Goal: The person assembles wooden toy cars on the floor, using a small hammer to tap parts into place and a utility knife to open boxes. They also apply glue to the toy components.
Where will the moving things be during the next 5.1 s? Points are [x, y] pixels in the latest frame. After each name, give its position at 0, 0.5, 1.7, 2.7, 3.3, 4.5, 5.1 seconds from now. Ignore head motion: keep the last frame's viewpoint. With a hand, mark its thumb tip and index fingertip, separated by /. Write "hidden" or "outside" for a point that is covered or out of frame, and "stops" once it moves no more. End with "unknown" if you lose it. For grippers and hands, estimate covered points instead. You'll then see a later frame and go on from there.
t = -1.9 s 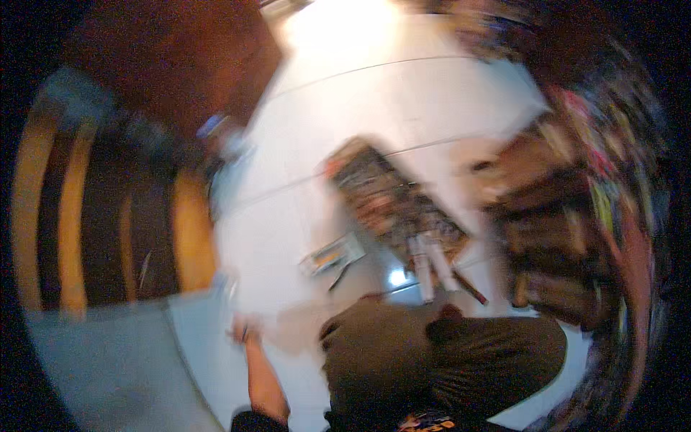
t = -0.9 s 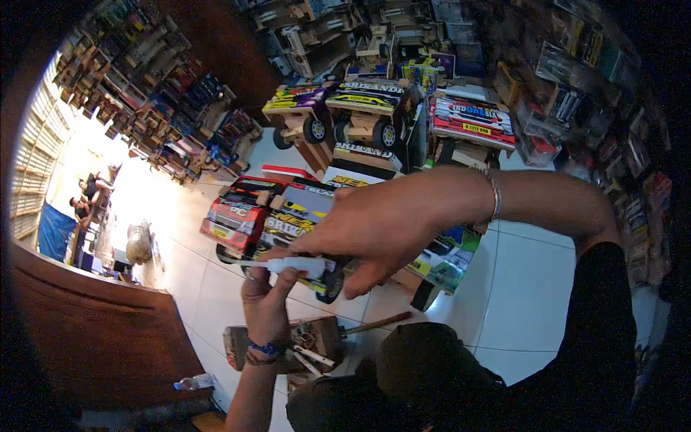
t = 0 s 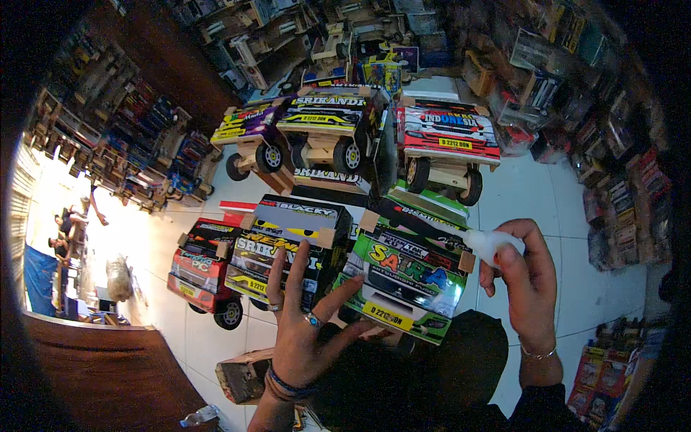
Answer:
small white glue bottle: [491, 244] [478, 270] [456, 291] [448, 288] [456, 296] [540, 326] [539, 321]
left hand: [359, 325]/[358, 283] [366, 326]/[372, 289] [367, 330]/[373, 293] [372, 334]/[374, 298] [368, 329]/[373, 294] [373, 327]/[353, 285] [371, 327]/[349, 285]
right hand: [502, 243]/[496, 234] [483, 277]/[501, 253] [451, 307]/[482, 279] [448, 305]/[482, 283] [450, 316]/[478, 291] [536, 337]/[555, 319] [542, 327]/[550, 320]

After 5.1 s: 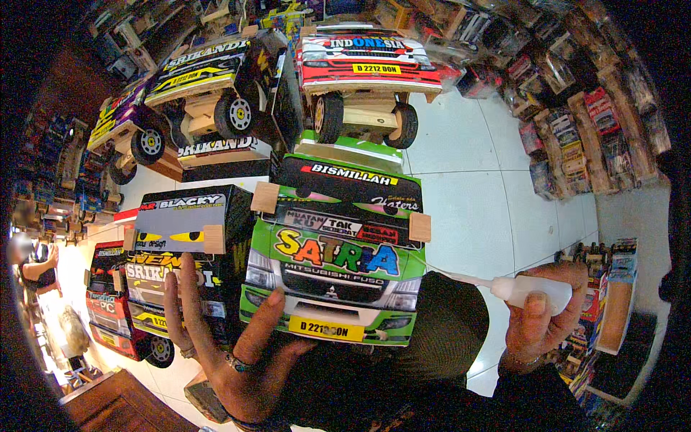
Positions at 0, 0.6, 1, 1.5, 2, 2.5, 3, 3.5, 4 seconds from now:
small white glue bottle: [532, 293] [550, 296] [547, 292] [563, 175] [442, 11] [432, 18] [426, 16] [431, 20] [448, 30]
left hand: [311, 340]/[265, 293] [311, 335]/[266, 289] [306, 336]/[265, 290] [301, 332]/[271, 294] [305, 333]/[283, 296] [316, 343]/[289, 300] [317, 348]/[289, 306] [199, 351]/[152, 276] [319, 102]/[293, 24]
right hand: [532, 294]/[535, 279] [543, 307]/[555, 279] [541, 302]/[551, 280] [568, 172]/[559, 153] [430, 1]/[422, 13] [415, 7]/[418, 21] [413, 3]/[413, 19] [419, 7]/[415, 23] [443, 16]/[430, 28]

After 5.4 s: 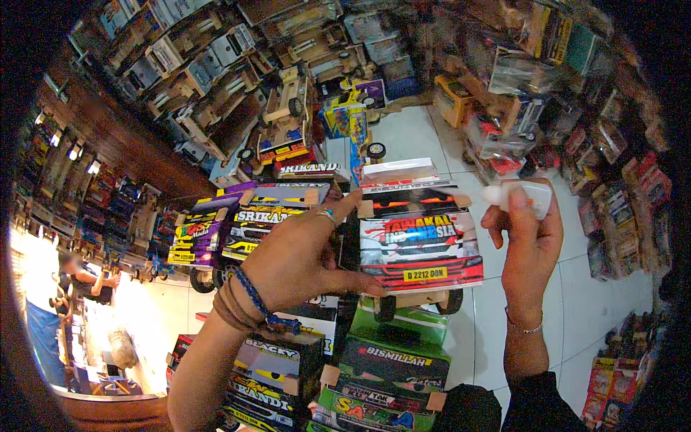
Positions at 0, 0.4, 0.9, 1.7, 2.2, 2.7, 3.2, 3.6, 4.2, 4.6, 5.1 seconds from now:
small white glue bottle: [520, 198] [523, 286] hidden hidden hidden hidden hidden hidden hidden hidden hidden
small wooden-handled hammer: hidden hidden hidden hidden hidden [539, 346] [424, 210] [423, 199] [416, 217] [429, 195] [419, 214]
left hand: [375, 294]/[356, 201] [292, 351]/[275, 279] outside/[240, 414] outside/[245, 396] outside/[244, 391] [282, 418]/[261, 387] [388, 320]/[375, 250] [393, 323]/[375, 249] [393, 325]/[376, 251] [394, 330]/[376, 251] [393, 332]/[377, 252]
right hand: [518, 184]/[506, 187] [517, 284]/[522, 274] [461, 345]/[464, 330] [451, 354]/[457, 343] [431, 391]/[429, 383] [563, 363]/[554, 366] [493, 253]/[472, 207] [491, 259]/[469, 218] [489, 249]/[470, 214] [495, 241]/[474, 204] [495, 236]/[472, 202]

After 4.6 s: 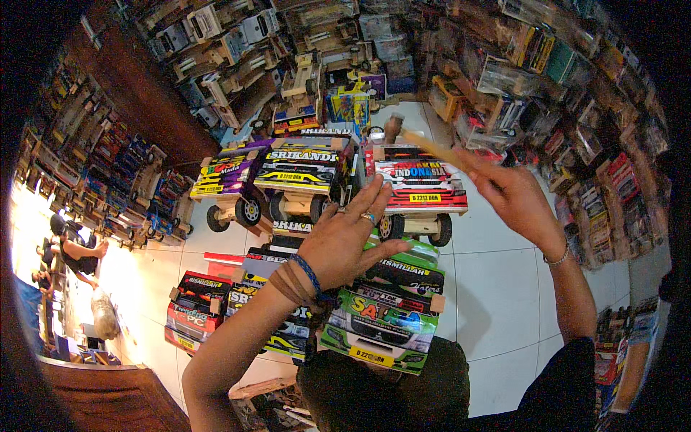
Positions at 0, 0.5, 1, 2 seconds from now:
small wooden-handled hammer: [428, 146] [420, 159] [420, 154] [457, 304]
left hand: [398, 251]/[387, 185] [398, 254]/[387, 185] [400, 257]/[386, 186] [352, 251]/[348, 184]
right hand: [476, 180]/[459, 153] [475, 176]/[458, 152] [473, 167]/[457, 142] [416, 324]/[425, 305]

